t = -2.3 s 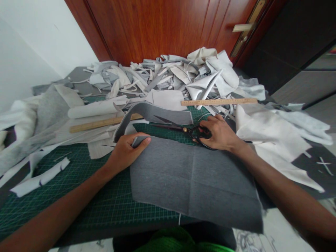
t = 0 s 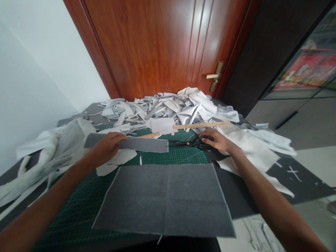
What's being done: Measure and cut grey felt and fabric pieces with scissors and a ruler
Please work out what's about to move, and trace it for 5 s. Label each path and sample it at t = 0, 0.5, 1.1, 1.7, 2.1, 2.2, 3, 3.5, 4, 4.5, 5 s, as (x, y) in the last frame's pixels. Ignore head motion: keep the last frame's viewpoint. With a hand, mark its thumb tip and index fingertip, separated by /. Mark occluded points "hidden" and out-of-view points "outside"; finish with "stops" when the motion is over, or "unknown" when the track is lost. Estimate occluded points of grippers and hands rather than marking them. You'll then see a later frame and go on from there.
long grey fabric strip: (128, 143) (127, 142) (127, 142) (127, 142) (127, 142) (127, 142) (127, 142) (127, 142) (125, 142) (134, 136) (157, 131)
large grey fabric rectangle: (167, 198) (168, 198) (157, 194) (155, 197) stops
flat wooden ruler: (202, 125) (201, 124) (204, 118) (177, 163) (172, 167) (170, 168) (162, 167) stops
left hand: (119, 144)/(126, 140) (165, 179)/(175, 171) (150, 176)/(158, 163) (152, 178)/(160, 170) (151, 173)/(161, 168) (145, 174)/(159, 167) (150, 176)/(158, 171) (143, 180)/(158, 174) (147, 183)/(159, 174) (146, 185)/(159, 175) (150, 184)/(160, 171)
right hand: (202, 140)/(198, 137) (204, 125)/(203, 122) (210, 125)/(204, 119) (184, 168)/(171, 159) (190, 172)/(182, 165) (193, 171)/(186, 165) (195, 170)/(194, 164) (194, 169)/(194, 164) (158, 143)/(158, 140) (163, 125)/(164, 125) (174, 134)/(173, 135)

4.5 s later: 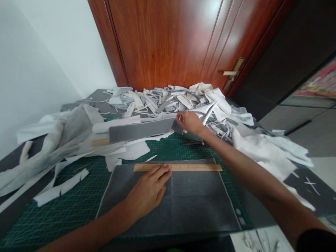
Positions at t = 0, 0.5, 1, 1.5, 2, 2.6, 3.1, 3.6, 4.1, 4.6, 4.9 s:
long grey fabric strip: (146, 130) (172, 126) stops
small pink tailor's chalk: (185, 131) (185, 131) (186, 133) (186, 132) (187, 134) (186, 137) (187, 133) (182, 161) (181, 162) (186, 163) (191, 163)
left hand: (160, 183)/(173, 173) (164, 182)/(174, 169) (167, 181)/(175, 169) (167, 181)/(175, 168) (168, 180)/(175, 168) (168, 179)/(175, 168) (169, 180)/(176, 168) (169, 180)/(179, 170) (170, 181)/(178, 169) (173, 181)/(178, 169) (173, 181)/(177, 168)
right hand: (177, 121)/(178, 120) (187, 131)/(185, 132) (185, 133)/(185, 133) (185, 133)/(185, 133) (187, 134)/(189, 134) (188, 135)/(186, 136) (188, 135)/(188, 136) (184, 161)/(182, 163) (182, 164)/(182, 166) (189, 163)/(187, 166) (193, 164)/(192, 166)

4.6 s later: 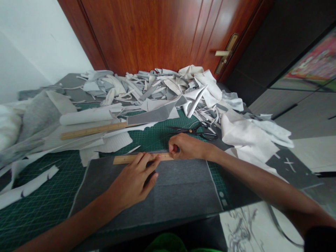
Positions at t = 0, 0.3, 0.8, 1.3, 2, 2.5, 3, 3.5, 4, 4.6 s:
small pink tailor's chalk: (171, 153) (176, 152) (188, 150) (198, 149) (210, 149) (203, 149) (171, 149) (165, 151) (166, 151) (174, 151)
right hand: (174, 153)/(172, 156) (178, 154)/(177, 155) (187, 153)/(187, 155) (194, 153)/(196, 153) (211, 152)/(210, 151) (203, 150)/(202, 152) (172, 150)/(167, 150) (168, 153)/(163, 154) (168, 153)/(167, 155) (176, 153)/(176, 155)

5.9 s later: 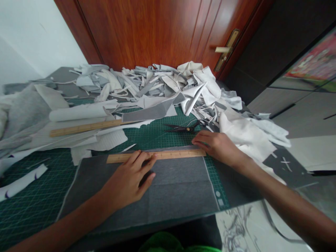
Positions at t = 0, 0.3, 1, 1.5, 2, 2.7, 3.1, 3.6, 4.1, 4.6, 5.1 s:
small pink tailor's chalk: (193, 143) (169, 149) (176, 149) (196, 147) (200, 147) (175, 147) (164, 151) (162, 150) (174, 149) (188, 149) (204, 148)
right hand: (195, 143)/(192, 144) (170, 150)/(169, 151) (177, 152)/(175, 152) (198, 149)/(197, 151) (202, 148)/(200, 151) (178, 148)/(177, 150) (166, 153)/(165, 154) (164, 152)/(163, 153) (175, 151)/(173, 152) (189, 150)/(188, 152) (206, 149)/(205, 151)

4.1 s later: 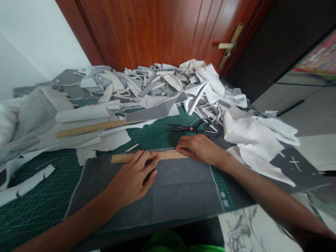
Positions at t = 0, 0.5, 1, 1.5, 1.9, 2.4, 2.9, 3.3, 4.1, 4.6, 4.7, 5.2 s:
small pink tailor's chalk: (177, 149) (191, 148) (207, 147) (165, 151) (148, 153) (138, 154) (158, 152) (178, 150) (152, 151) (131, 154) (126, 155) (127, 155)
left hand: (155, 170)/(161, 157) (155, 170)/(161, 158) (155, 169)/(161, 158) (153, 174)/(157, 159) (155, 176)/(159, 160) (154, 176)/(159, 161) (155, 177)/(158, 161) (154, 176)/(157, 161) (153, 179)/(155, 161) (154, 180)/(157, 164) stops
right hand: (178, 150)/(176, 152) (192, 149)/(191, 151) (209, 148)/(208, 151) (168, 151)/(167, 152) (149, 154)/(149, 154) (139, 154)/(138, 157) (160, 153)/(158, 155) (179, 150)/(177, 153) (153, 152)/(152, 152) (132, 155)/(133, 157) (128, 155)/(129, 158) (131, 154)/(131, 159)

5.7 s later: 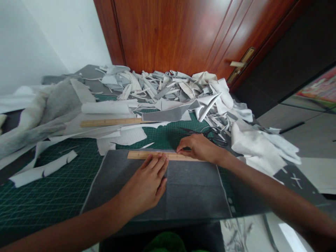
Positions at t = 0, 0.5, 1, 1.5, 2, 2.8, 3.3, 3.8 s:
small pink tailor's chalk: (177, 151) (182, 151) (157, 150) (134, 149) (164, 151) (213, 152) (211, 151) (191, 152)
right hand: (179, 152)/(177, 154) (183, 152)/(181, 154) (159, 151)/(157, 154) (138, 149)/(137, 153) (166, 152)/(164, 154) (215, 153)/(213, 155) (213, 151)/(210, 152) (193, 153)/(191, 154)

